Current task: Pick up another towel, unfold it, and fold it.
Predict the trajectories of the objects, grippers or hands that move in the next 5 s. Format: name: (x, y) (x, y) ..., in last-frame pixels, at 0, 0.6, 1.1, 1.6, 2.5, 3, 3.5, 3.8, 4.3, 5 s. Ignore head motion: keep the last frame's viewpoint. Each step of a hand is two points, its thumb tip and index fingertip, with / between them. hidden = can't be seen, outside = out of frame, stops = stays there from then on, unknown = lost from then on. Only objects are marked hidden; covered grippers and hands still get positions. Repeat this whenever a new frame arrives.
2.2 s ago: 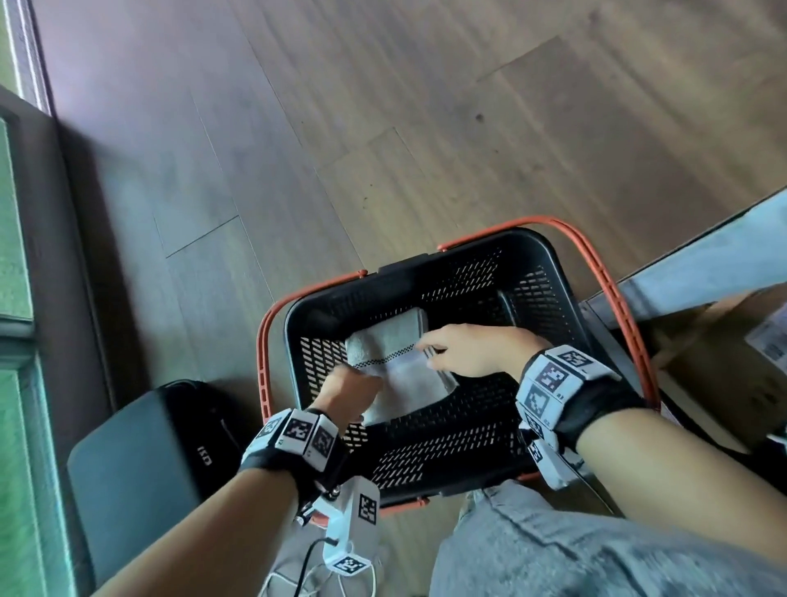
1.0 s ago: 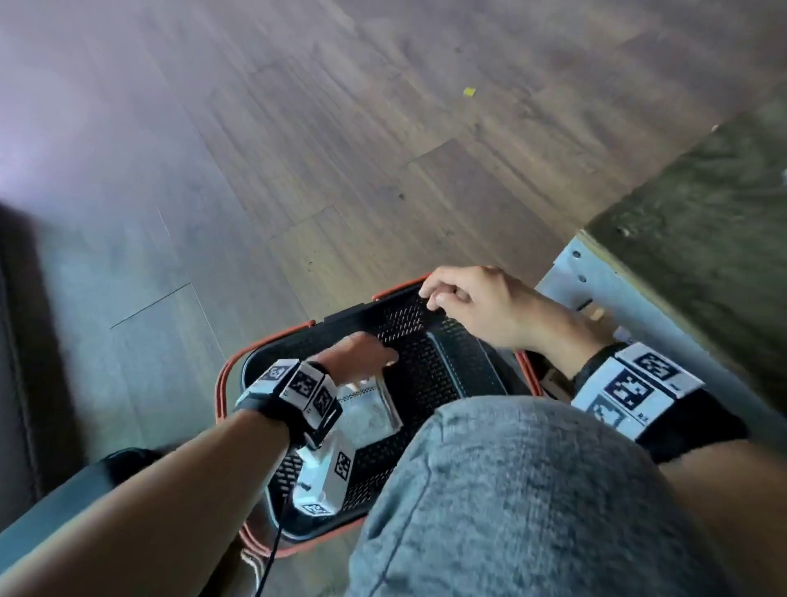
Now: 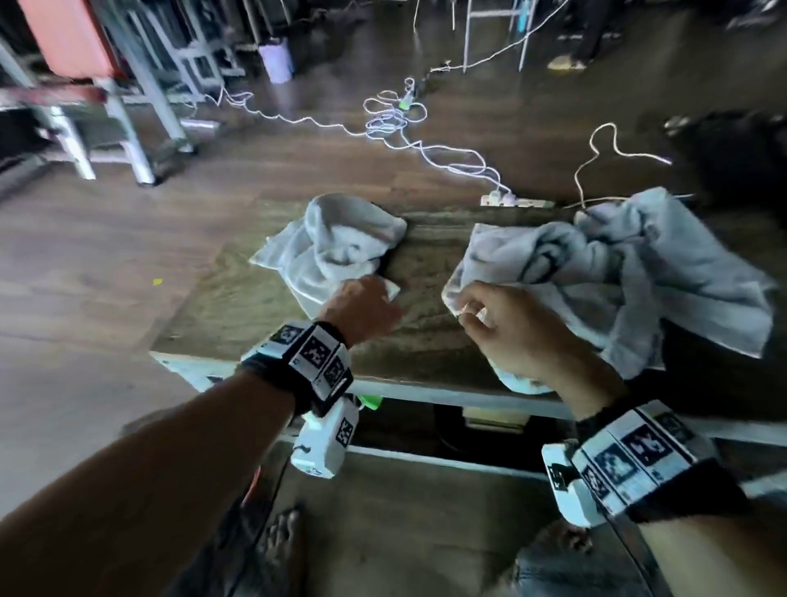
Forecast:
white towel with checkered stripe: (332, 249) (341, 250) (361, 245) (397, 293) (389, 314) (405, 317) (405, 318) (410, 329) (415, 313) (397, 329)
left hand: (396, 312)/(382, 311) (369, 313)/(369, 316) (369, 282)/(370, 269) (370, 302)/(373, 304) (362, 284)/(352, 307) (360, 298)/(351, 308) (365, 295)/(348, 317) (384, 281)/(382, 288) (336, 286)/(335, 288) (346, 334)/(351, 327)
right hand: (460, 317)/(455, 312) (402, 324)/(400, 314) (385, 299)/(383, 273) (453, 296)/(444, 281) (394, 303)/(407, 269) (432, 269)/(442, 269) (432, 268)/(430, 269) (390, 272)/(389, 269) (455, 240)/(455, 256) (420, 356)/(416, 354)

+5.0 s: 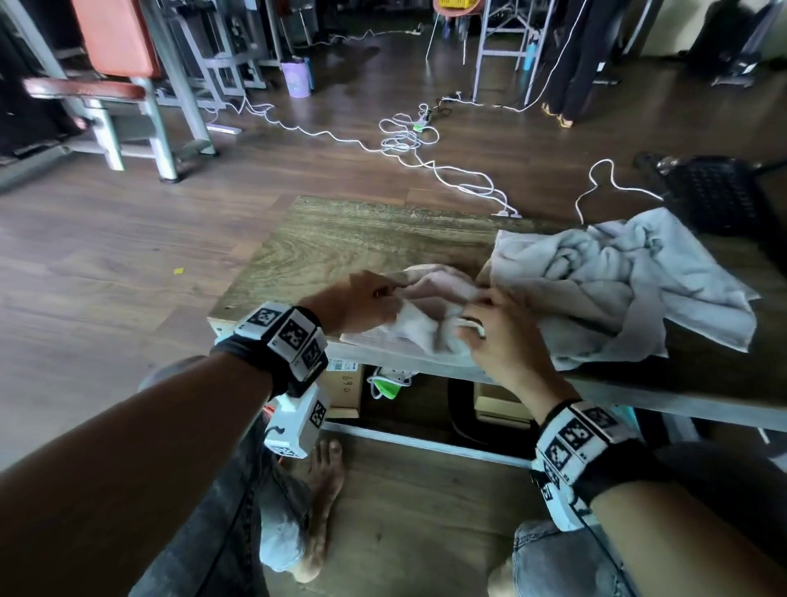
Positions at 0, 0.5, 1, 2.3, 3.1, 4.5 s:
white towel with checkered stripe: (428, 315) (437, 317) (429, 324) (421, 155) (422, 251) (425, 299)
left hand: (400, 304)/(402, 300) (394, 278)/(387, 290) (409, 318)/(404, 323) (342, 117)/(348, 123) (314, 228)/(314, 238) (358, 223)/(347, 229)
right hand: (459, 329)/(456, 328) (511, 297)/(512, 297) (453, 322)/(454, 329) (508, 136)/(510, 138) (548, 256)/(541, 267) (481, 222)/(492, 225)

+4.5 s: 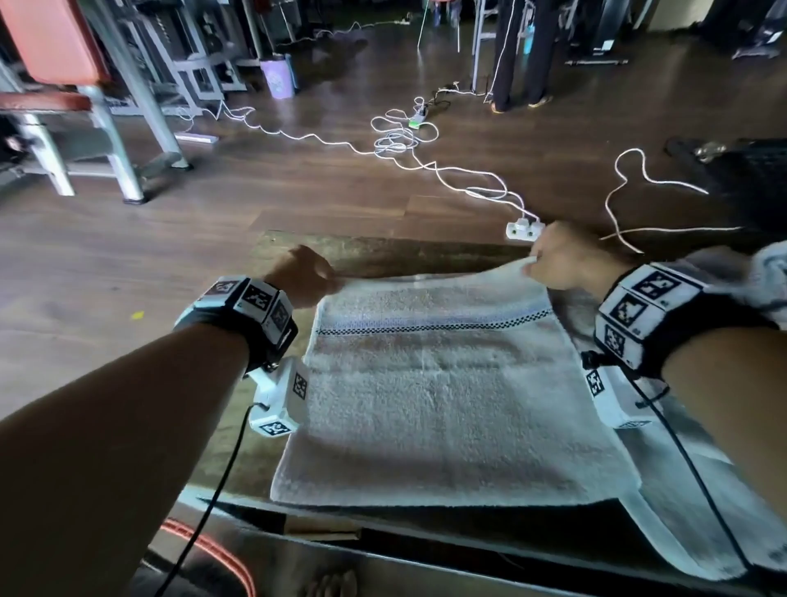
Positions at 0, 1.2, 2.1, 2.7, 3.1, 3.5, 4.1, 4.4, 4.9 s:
white towel with checkered stripe: (449, 388) (471, 478) (495, 472) (509, 473) (523, 450) (510, 470) stops
left hand: (343, 279)/(328, 287) (511, 424)/(515, 384) (519, 388)/(506, 373) (533, 378)/(520, 375) (526, 348)/(514, 351) (545, 368)/(527, 361) (537, 370)/(515, 342) (535, 374)/(525, 345) (532, 371)/(523, 345)
right hand: (524, 267)/(541, 271) (519, 426)/(545, 426) (543, 365)/(531, 340) (556, 354)/(551, 336) (618, 313)/(617, 288) (561, 356)/(566, 339) (557, 360)/(543, 344) (556, 363)/(540, 349) (556, 360)/(543, 342)

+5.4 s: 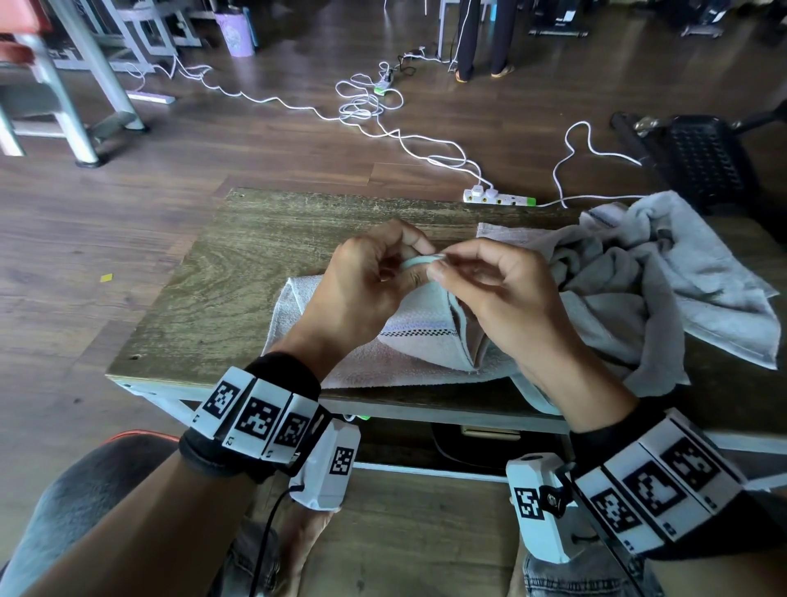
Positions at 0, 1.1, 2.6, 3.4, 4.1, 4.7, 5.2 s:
white towel with checkered stripe: (416, 335) (428, 352) (361, 300) (407, 348) (422, 361) (420, 375) (416, 375)
left hand: (433, 271)/(426, 258) (454, 299)/(410, 300) (126, 198)/(121, 203) (276, 306)/(270, 296) (314, 332)/(302, 322) (296, 345)/(302, 325) (308, 337)/(290, 346)
right hand: (435, 267)/(434, 263) (458, 271)/(451, 274) (564, 72)/(551, 82) (542, 180)/(531, 187) (545, 247)/(540, 251) (561, 260)/(553, 264) (537, 267)/(532, 269)

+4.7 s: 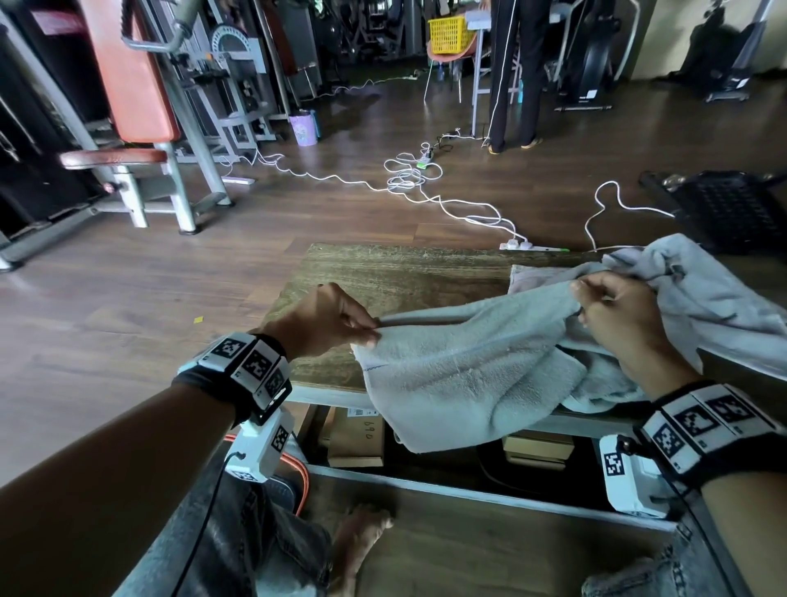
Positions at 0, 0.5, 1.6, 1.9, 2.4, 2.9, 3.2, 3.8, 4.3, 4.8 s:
white towel with checkered stripe: (467, 369) (464, 373) (466, 372) (458, 368) (443, 227) (429, 312) (420, 365) (422, 339) (421, 347) (415, 267)
left hand: (376, 342)/(380, 329) (382, 341)/(367, 350) (367, 357)/(364, 360) (360, 337)/(355, 342) (306, 153)/(311, 160) (320, 294)/(322, 297) (325, 388)/(322, 390) (338, 313)/(336, 315) (341, 320)/(336, 319) (318, 285)/(317, 282)
right hand: (574, 282)/(569, 286) (555, 288)/(552, 291) (517, 283)/(519, 289) (535, 280)/(533, 286) (585, 106)/(578, 109) (554, 281)/(547, 286) (537, 357)/(535, 367) (495, 287)/(506, 301) (489, 307)/(492, 311) (512, 283)/(510, 276)

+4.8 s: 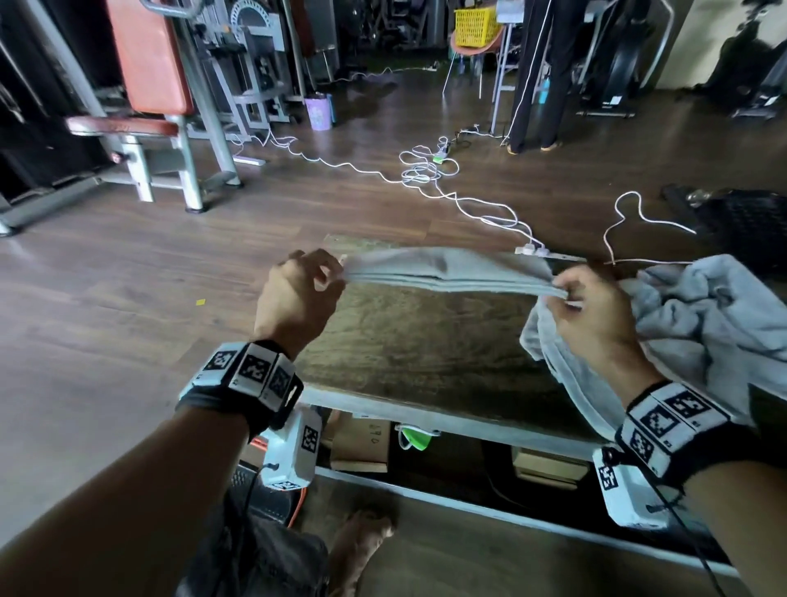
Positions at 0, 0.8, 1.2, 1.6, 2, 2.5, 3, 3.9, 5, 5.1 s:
white towel with checkered stripe: (449, 271) (435, 345) (436, 347) (436, 352) (437, 375) (436, 375) (439, 375) (432, 371) (455, 373) (458, 373)
left hand: (341, 283)/(340, 279) (342, 356)/(323, 378) (334, 362)/(321, 368) (399, 385)/(395, 371) (441, 358)/(438, 334) (439, 363)/(429, 330) (421, 363)/(394, 327) (414, 361)/(374, 334) (392, 368)/(422, 351) (389, 374)/(425, 350)
right hand: (552, 297)/(552, 289) (541, 358)/(544, 369) (545, 376)/(554, 382) (504, 397)/(500, 390) (445, 362)/(441, 343) (448, 368)/(446, 336) (477, 366)/(485, 335) (453, 379)/(466, 381) (461, 435)/(460, 403) (472, 424)/(465, 401)

